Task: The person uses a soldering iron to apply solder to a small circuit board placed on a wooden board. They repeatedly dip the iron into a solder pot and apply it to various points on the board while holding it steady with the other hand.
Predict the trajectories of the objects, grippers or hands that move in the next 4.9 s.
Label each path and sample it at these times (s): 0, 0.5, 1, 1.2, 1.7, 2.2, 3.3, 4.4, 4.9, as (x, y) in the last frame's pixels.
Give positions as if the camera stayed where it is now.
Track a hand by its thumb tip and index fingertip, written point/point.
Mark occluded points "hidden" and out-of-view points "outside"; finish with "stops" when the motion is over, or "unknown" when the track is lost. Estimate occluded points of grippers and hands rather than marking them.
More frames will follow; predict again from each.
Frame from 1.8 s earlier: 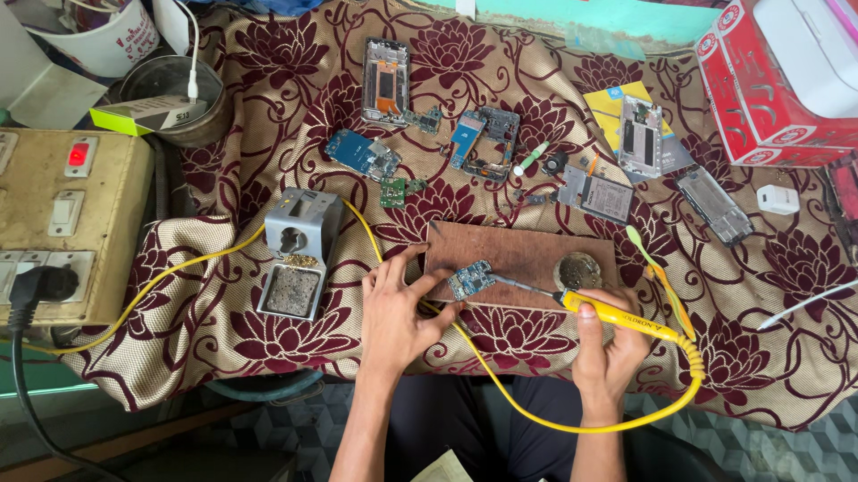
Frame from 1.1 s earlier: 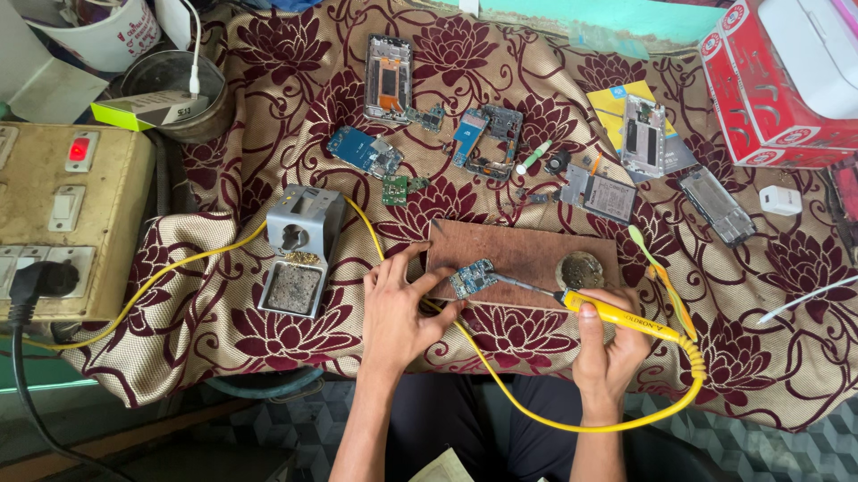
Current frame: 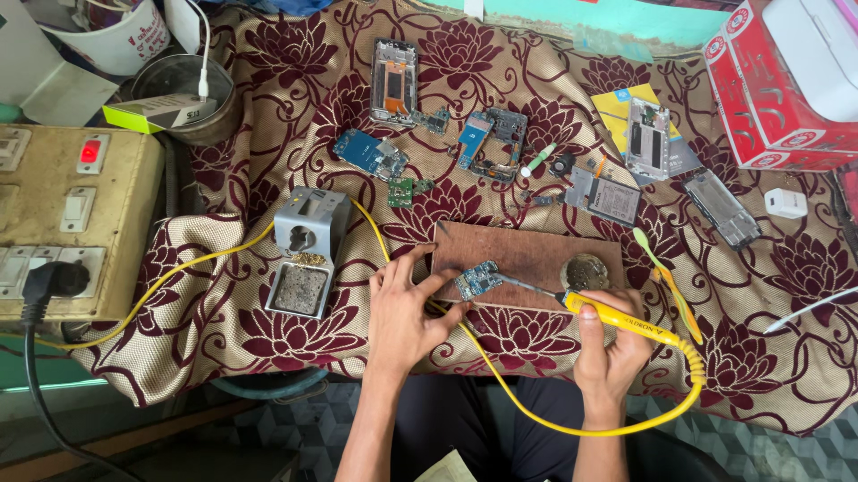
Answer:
yellow soldering iron: (597, 311) (596, 312) (585, 256) (575, 250) (585, 314) (607, 321) (596, 316) stops
right hand: (585, 307)/(588, 292) (582, 307)/(584, 291) (567, 256)/(567, 253) (557, 260)/(555, 254) (570, 320)/(565, 298) (597, 318)/(595, 299) (585, 312)/(582, 294) stops

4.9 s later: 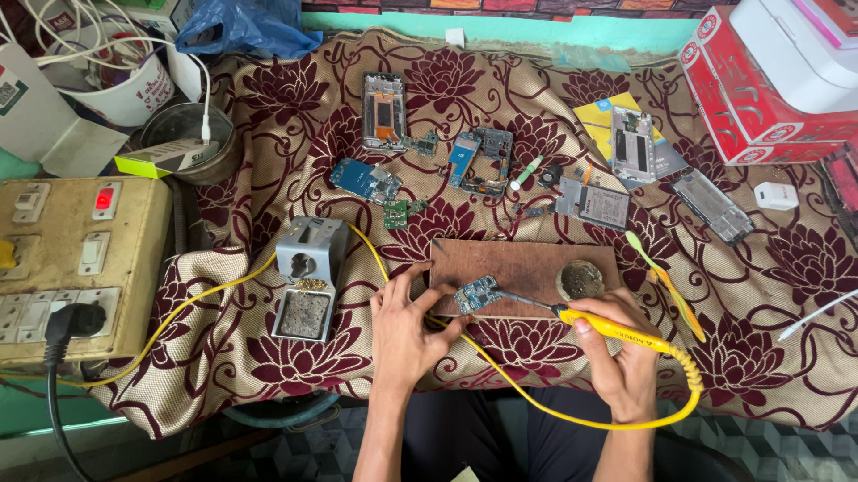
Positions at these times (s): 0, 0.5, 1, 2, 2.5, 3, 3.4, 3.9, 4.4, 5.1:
yellow soldering iron: (591, 324) (586, 323) (588, 324) (588, 324) (586, 325) (577, 321) (534, 306) (571, 311) (563, 333) (664, 330)
small blue circuit board: (477, 295) (478, 294) (478, 294) (477, 295) (477, 295) (477, 294) (490, 246) (488, 255) (479, 284) (464, 303)
left hand: (463, 325)/(449, 293) (464, 325)/(450, 292) (464, 323)/(450, 293) (464, 324)/(449, 294) (464, 325)/(450, 294) (463, 324)/(450, 293) (465, 326)/(452, 295) (467, 325)/(451, 293) (478, 330)/(437, 273) (458, 330)/(438, 274)
right hand: (580, 317)/(576, 301) (574, 319)/(572, 303) (574, 319)/(571, 302) (575, 320)/(571, 304) (574, 320)/(572, 302) (561, 315)/(565, 304) (524, 308)/(530, 288) (562, 307)/(565, 292) (550, 323)/(553, 310) (657, 317)/(660, 311)

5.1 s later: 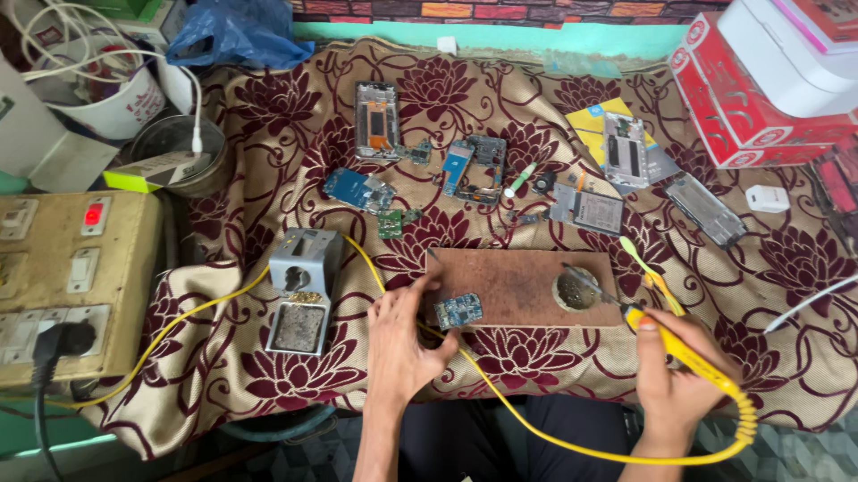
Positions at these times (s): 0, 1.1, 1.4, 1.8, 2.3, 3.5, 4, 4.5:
yellow soldering iron: (657, 333) (668, 339) (674, 335) (597, 342) (604, 343) (563, 352) stops
left hand: (452, 338)/(431, 282) (452, 335)/(434, 299) (453, 334)/(435, 298) (452, 335)/(435, 304) (446, 341)/(435, 311) (448, 339)/(444, 307) stops
right hand: (649, 321)/(652, 314) (661, 325)/(666, 311) (665, 341)/(673, 316) (582, 339)/(584, 324) (593, 340)/(601, 323) (554, 343)/(559, 328) stops

